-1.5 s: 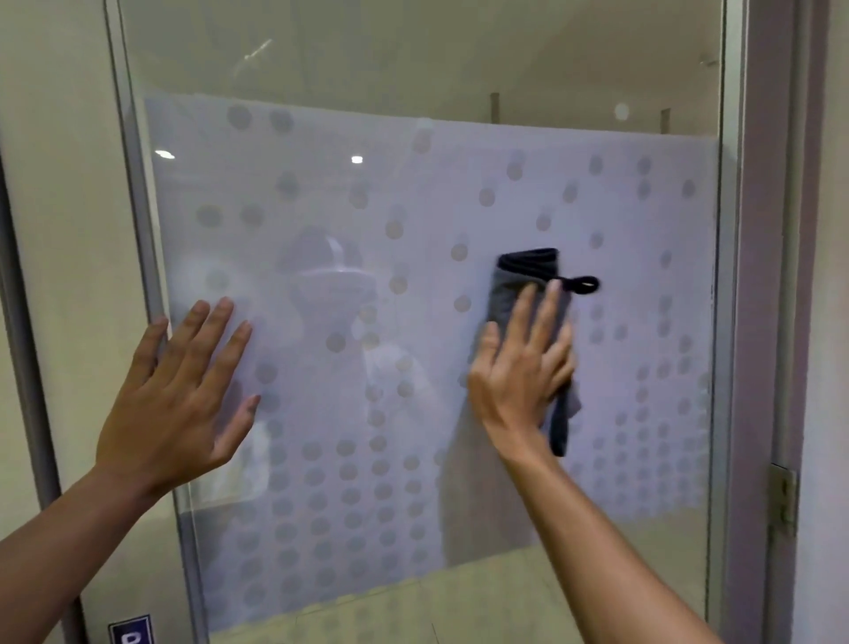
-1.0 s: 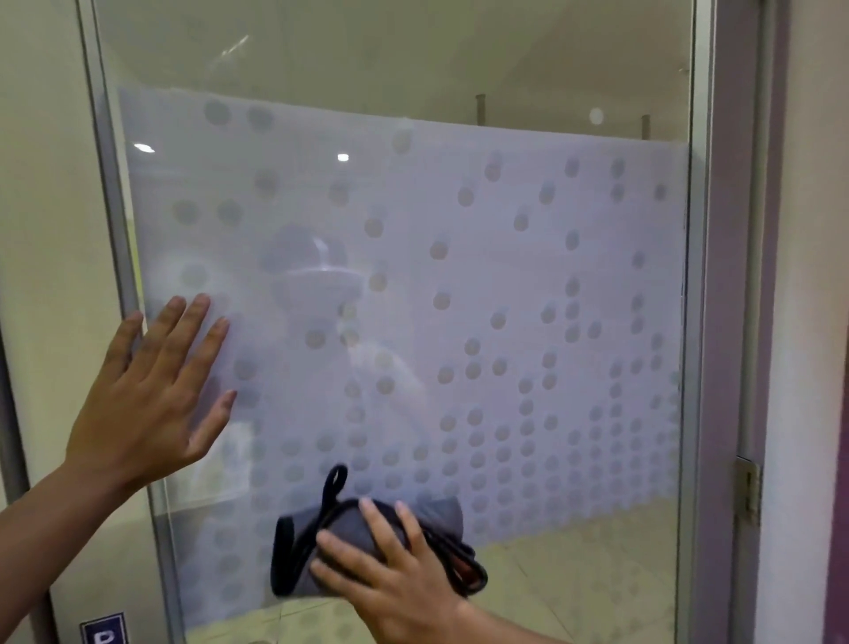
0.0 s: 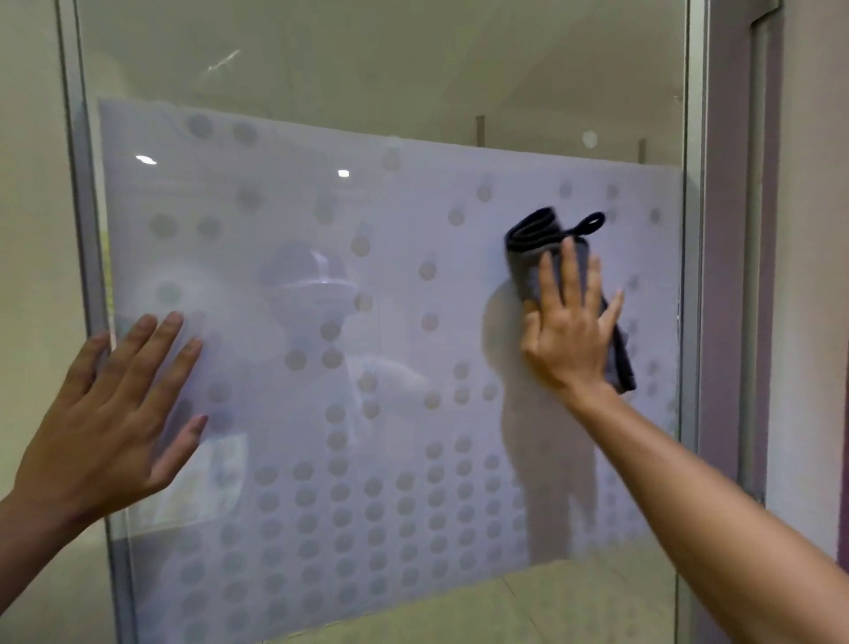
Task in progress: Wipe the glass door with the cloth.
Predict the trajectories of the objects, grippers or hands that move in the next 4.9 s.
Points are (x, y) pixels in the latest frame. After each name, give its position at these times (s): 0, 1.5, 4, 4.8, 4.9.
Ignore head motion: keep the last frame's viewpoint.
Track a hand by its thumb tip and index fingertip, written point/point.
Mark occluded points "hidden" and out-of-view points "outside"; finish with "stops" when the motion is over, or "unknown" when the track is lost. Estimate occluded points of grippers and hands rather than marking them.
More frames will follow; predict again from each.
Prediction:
gray cloth with black trim: (568, 295) (456, 628) (425, 592) (401, 296) (369, 332)
right hand: (526, 315)/(541, 258) outside/(408, 630) (395, 547)/(449, 541) (344, 310)/(362, 251) (315, 364)/(318, 301)

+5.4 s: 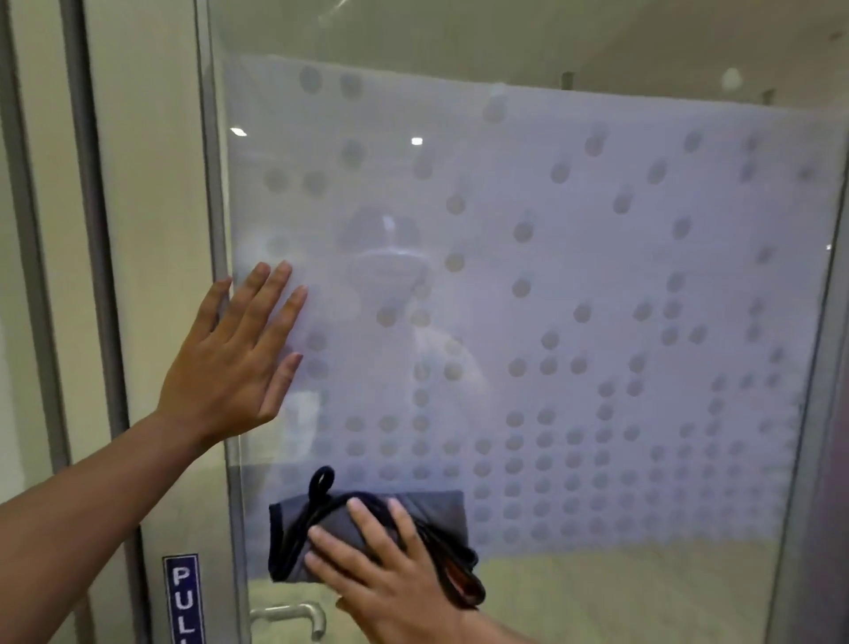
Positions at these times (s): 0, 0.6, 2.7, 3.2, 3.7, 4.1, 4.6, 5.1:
gray cloth with black trim: (374, 542) (487, 373) hidden (590, 530) (785, 506) (721, 573) (507, 565) (321, 610)
right hand: (342, 579)/(314, 540) (467, 397)/(443, 345) unknown

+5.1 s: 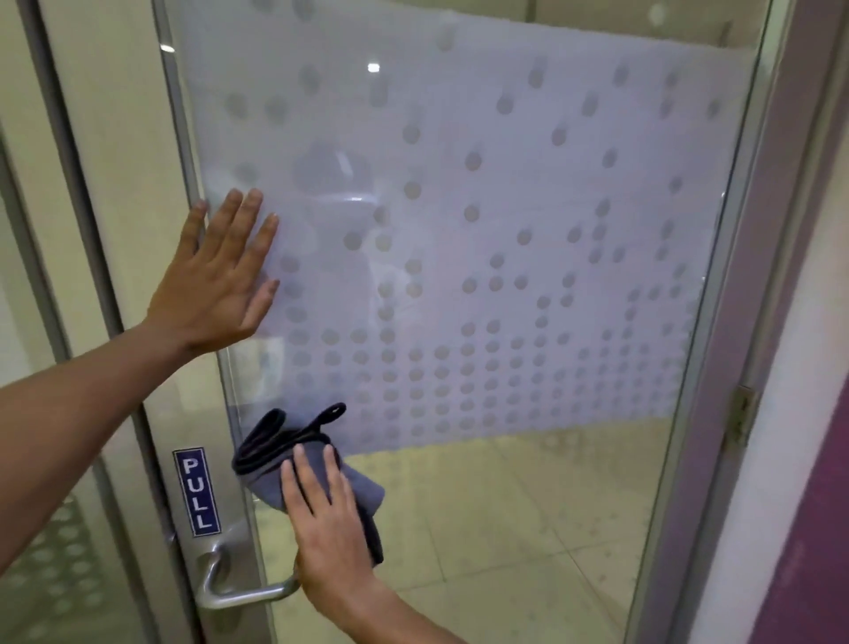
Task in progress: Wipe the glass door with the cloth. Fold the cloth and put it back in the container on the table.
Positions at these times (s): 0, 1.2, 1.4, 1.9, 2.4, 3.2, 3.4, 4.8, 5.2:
gray cloth with black trim: (313, 483) outside outside hidden hidden hidden hidden hidden hidden
left hand: (275, 275)/(268, 203) outside outside unknown
right hand: (315, 549)/(289, 461) outside outside unknown

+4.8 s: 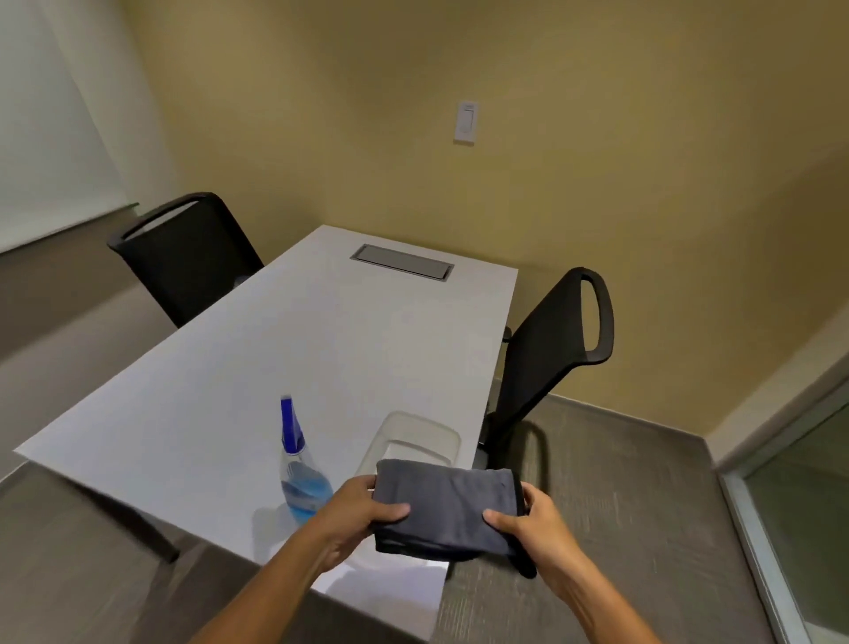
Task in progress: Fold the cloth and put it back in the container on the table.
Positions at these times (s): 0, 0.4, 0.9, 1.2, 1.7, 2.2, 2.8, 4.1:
gray cloth with black trim: (447, 509) (423, 475) (420, 430) (425, 428) (427, 427) (424, 427) (417, 439) (406, 437)
left hand: (413, 514)/(398, 489) (398, 458)/(386, 429) (384, 439)/(373, 417) (390, 442)/(381, 426) (390, 444)/(389, 433) (406, 442)/(404, 422) (405, 506)/(410, 472) (384, 490)/(384, 472)
right hand: (481, 511)/(495, 487) (458, 493)/(469, 472) (448, 454)/(454, 438) (448, 456)/(453, 439) (450, 455)/(452, 441) (429, 474)/(422, 458) (413, 490)/(432, 464) (404, 468)/(410, 438)

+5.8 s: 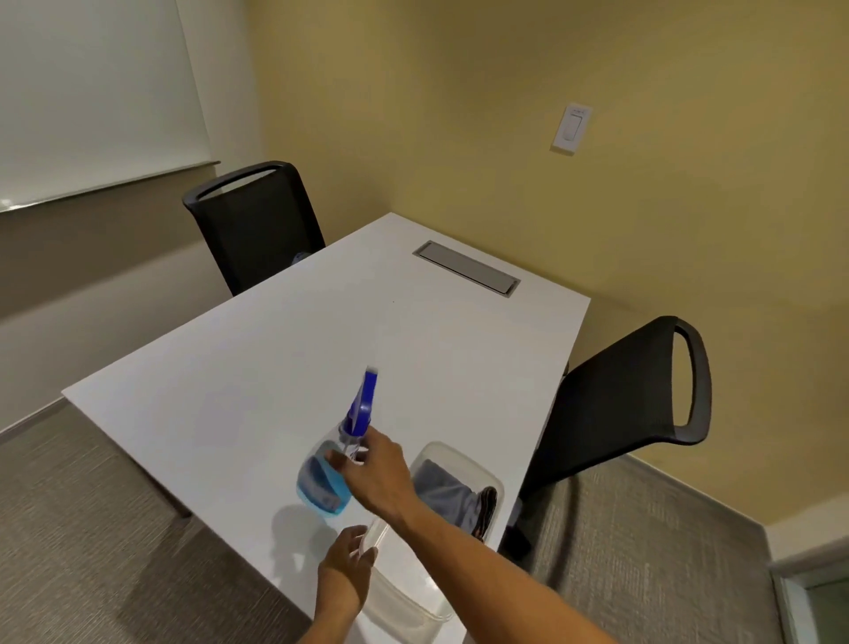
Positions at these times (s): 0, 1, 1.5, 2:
blue spray bottle: (338, 451) (433, 506) (429, 546) (428, 550)
right hand: (327, 442)/(339, 433) (422, 505)/(432, 486) (418, 558)/(426, 528) (411, 563)/(422, 532)

